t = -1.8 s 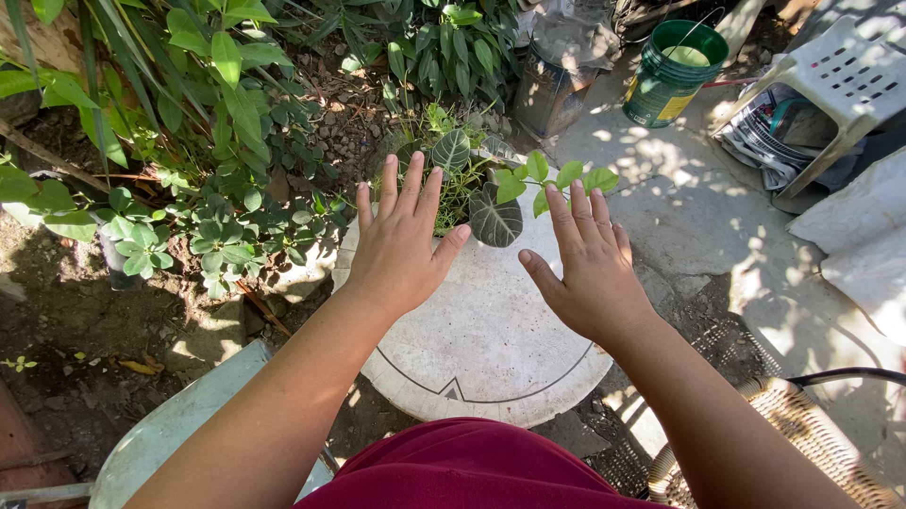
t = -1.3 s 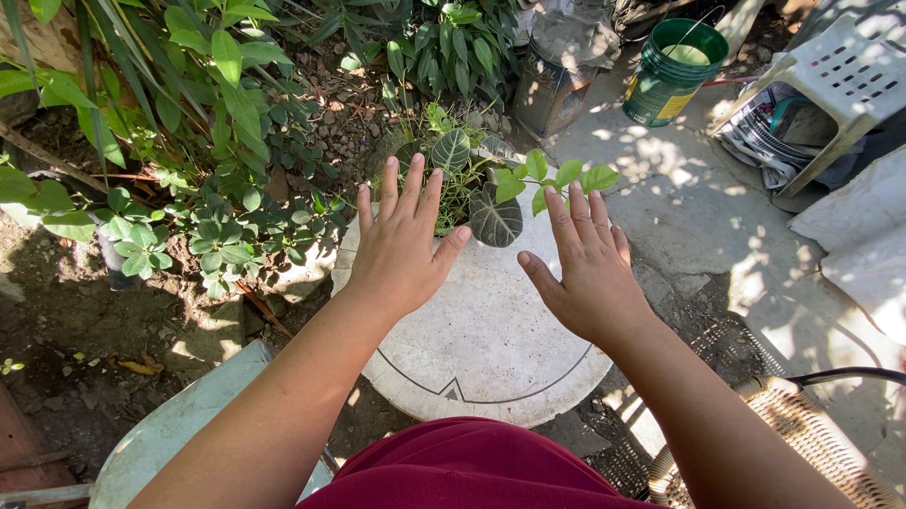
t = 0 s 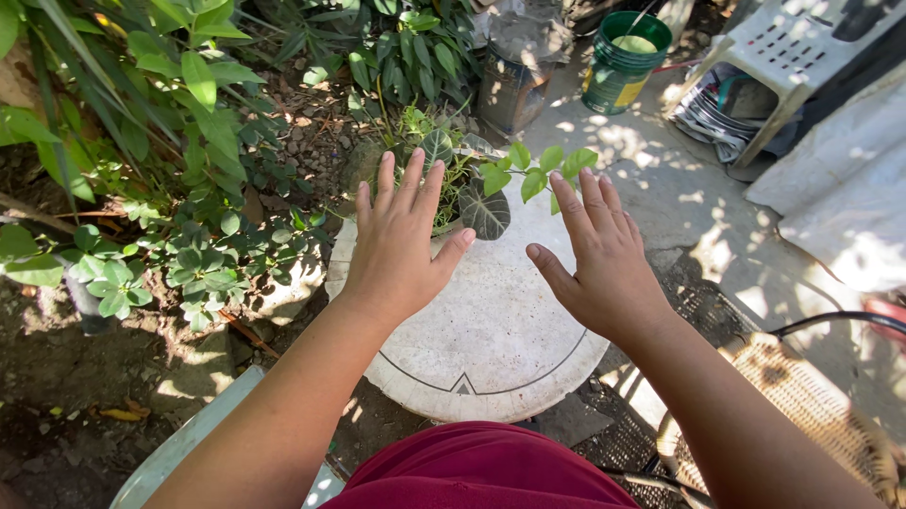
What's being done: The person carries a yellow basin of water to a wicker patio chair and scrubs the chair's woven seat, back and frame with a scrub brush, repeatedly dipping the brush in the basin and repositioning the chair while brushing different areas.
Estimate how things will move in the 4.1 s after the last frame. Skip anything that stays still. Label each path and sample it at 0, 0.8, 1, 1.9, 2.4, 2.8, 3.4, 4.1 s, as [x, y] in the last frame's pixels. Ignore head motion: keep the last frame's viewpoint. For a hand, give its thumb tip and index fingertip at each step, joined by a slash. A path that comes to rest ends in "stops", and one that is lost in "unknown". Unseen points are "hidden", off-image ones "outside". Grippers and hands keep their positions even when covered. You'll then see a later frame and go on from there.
left hand: [469, 234]/[434, 165] [550, 171]/[522, 131] [564, 169]/[535, 132] [528, 224]/[489, 186] [575, 158]/[548, 112] [690, 71]/[670, 39] outside outside
right hand: [530, 250]/[559, 178] [615, 182]/[621, 143] [631, 178]/[629, 144] [604, 187]/[598, 137] [618, 147]/[618, 89] [706, 79]/[706, 33] outside outside

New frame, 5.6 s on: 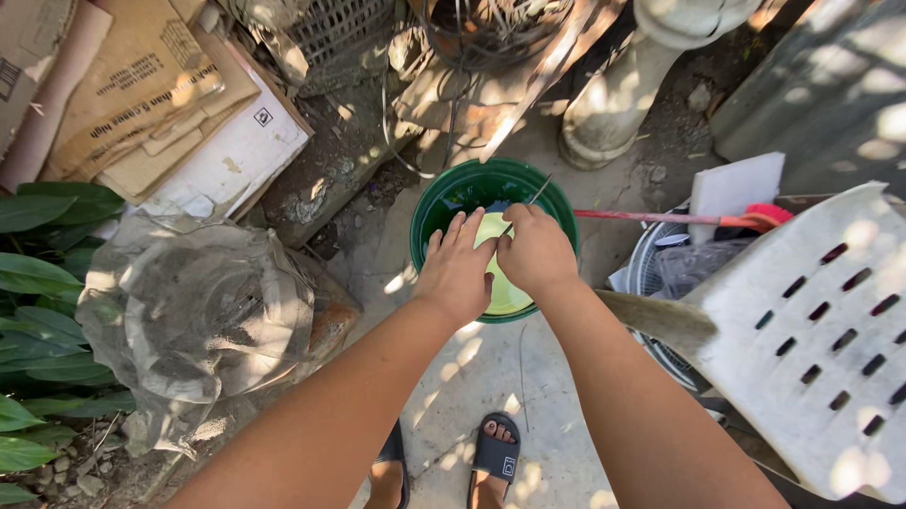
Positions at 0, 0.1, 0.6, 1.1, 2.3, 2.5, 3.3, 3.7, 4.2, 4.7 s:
yellow plastic basin: [498, 266] [498, 266] [498, 266] [498, 270] [492, 244] [498, 246] [535, 254] [552, 316] outside hidden
left hand: [486, 279]/[497, 242] [481, 280]/[490, 244] [420, 221]/[424, 207] [420, 244]/[387, 207] [449, 252]/[428, 225] [456, 249]/[430, 224] [474, 305]/[487, 296] [453, 392]/[470, 356] outside/[555, 501] outside
right hand: [504, 238]/[506, 219] [499, 234]/[498, 215] [479, 213]/[485, 185] [534, 264]/[555, 245] [547, 252]/[546, 257] [551, 262]/[549, 264] [611, 293]/[617, 292] [673, 368]/[688, 387] outside unknown

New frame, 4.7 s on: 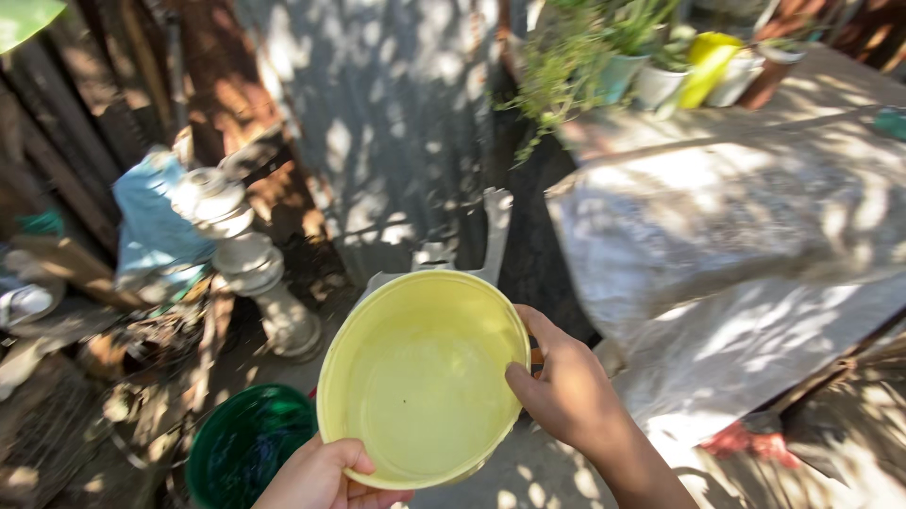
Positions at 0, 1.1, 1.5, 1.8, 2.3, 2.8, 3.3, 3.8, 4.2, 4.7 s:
yellow plastic basin: [423, 379] [761, 151] [775, 113] [766, 125] [674, 157] [654, 164] [669, 161] [729, 143] [756, 128] [778, 118]
teal scrub brush: [890, 124] [890, 124] [890, 124] [890, 124] [890, 124] outside outside [891, 37] [810, 103] [839, 105]
left hand: [366, 457]/[373, 419] [704, 166]/[688, 181] [727, 132]/[711, 140] [734, 138]/[718, 148] [655, 151]/[632, 177] [637, 163]/[628, 173] [643, 156]/[629, 183] [699, 132]/[682, 169] [749, 147]/[729, 167] [766, 150]/[751, 153]
right hand: [509, 366]/[506, 309] [870, 146]/[857, 116] [873, 101]/[859, 77] [840, 104]/[822, 89] [860, 118]/[858, 113] [891, 133]/[888, 129] outside [879, 41]/[870, 28] [797, 112]/[778, 108] [814, 116]/[813, 112]

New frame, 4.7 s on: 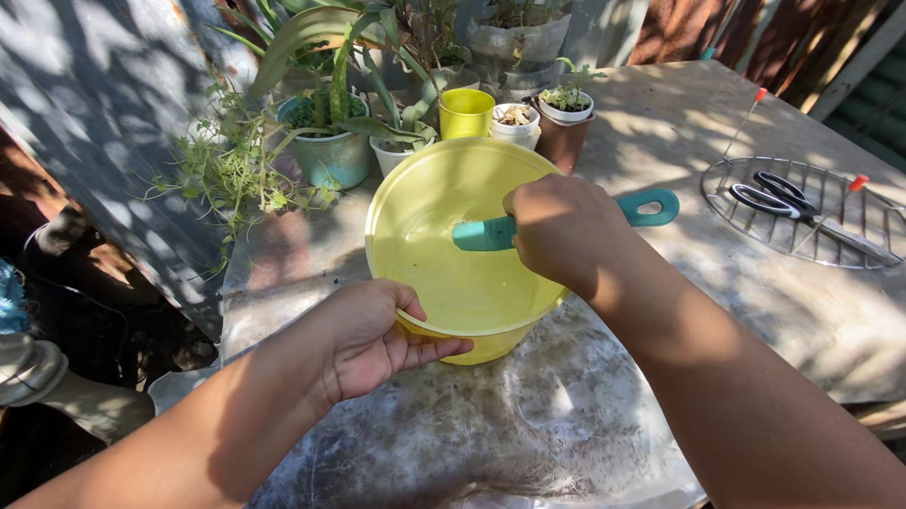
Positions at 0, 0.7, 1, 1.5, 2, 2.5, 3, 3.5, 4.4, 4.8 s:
yellow plastic basin: [469, 245] outside outside hidden hidden hidden outside outside outside hidden
teal scrub brush: [563, 222] outside hidden hidden hidden hidden hidden outside hidden hidden
left hand: [424, 307]/[446, 292] outside outside unknown
right hand: [525, 239]/[527, 231] outside unknown

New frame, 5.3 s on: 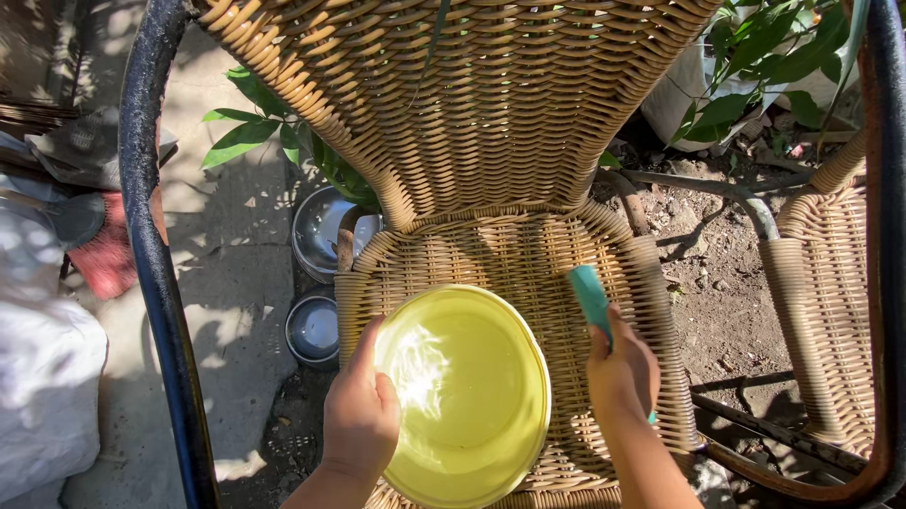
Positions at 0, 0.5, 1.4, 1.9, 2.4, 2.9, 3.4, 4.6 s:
yellow plastic basin: [456, 396] [471, 392] [500, 406] [471, 417] [462, 403] [468, 411] [464, 410] [452, 406]
teal scrub brush: [613, 342] [634, 332] [509, 283] [467, 235] [552, 233] [519, 253] [662, 388] [673, 379]
left hand: [378, 373]/[375, 318] [386, 380]/[384, 326] [406, 430]/[397, 366] [374, 444]/[377, 384] [381, 394]/[389, 351] [380, 391]/[386, 351] [380, 393]/[382, 351] [376, 387]/[373, 339]
right hand: [593, 327]/[607, 304] [613, 322]/[638, 298] [490, 293]/[474, 269] [438, 256]/[430, 239] [537, 238]/[536, 217] [505, 258]/[511, 245] [646, 378]/[671, 348] [663, 355]/[688, 326]

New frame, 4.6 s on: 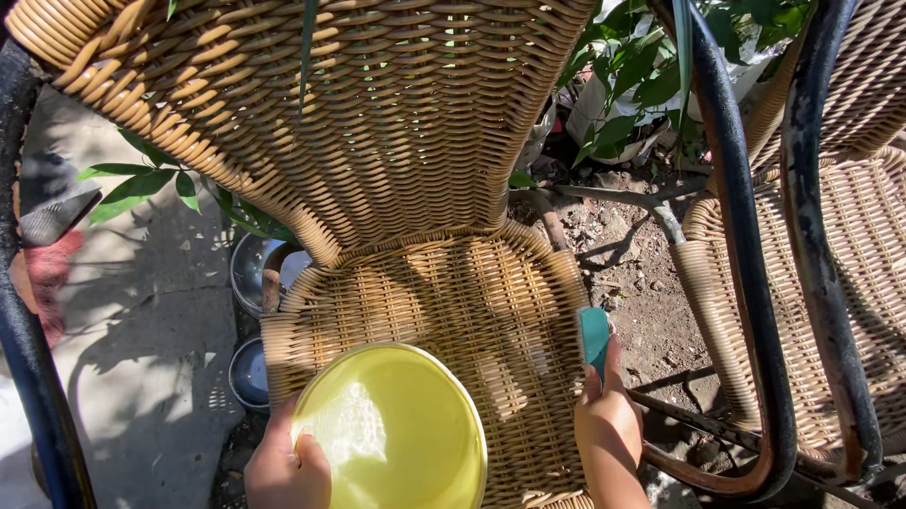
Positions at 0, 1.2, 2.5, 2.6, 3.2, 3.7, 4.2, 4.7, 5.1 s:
yellow plastic basin: [386, 441] [414, 381] [355, 333] [355, 333] [355, 333] [355, 333] [345, 347] [319, 338] [334, 347]
teal scrub brush: [604, 385] [530, 399] [477, 385] [494, 377] [556, 340] [538, 362] [534, 380] [488, 389] [572, 394]
left hand: [305, 431]/[300, 381] [336, 344]/[336, 324] [379, 304]/[398, 310] [390, 298]/[417, 302] [480, 370]/[474, 318] [433, 384]/[433, 321] [402, 412]/[416, 371] [352, 423]/[364, 391] [371, 433]/[381, 409]
right hand: [593, 362]/[614, 331] [517, 377]/[530, 363] [466, 385]/[478, 343] [477, 374]/[488, 333] [543, 333]/[555, 299] [524, 359]/[543, 326] [519, 378]/[537, 343] [475, 378]/[488, 340] [552, 383]/[564, 342]

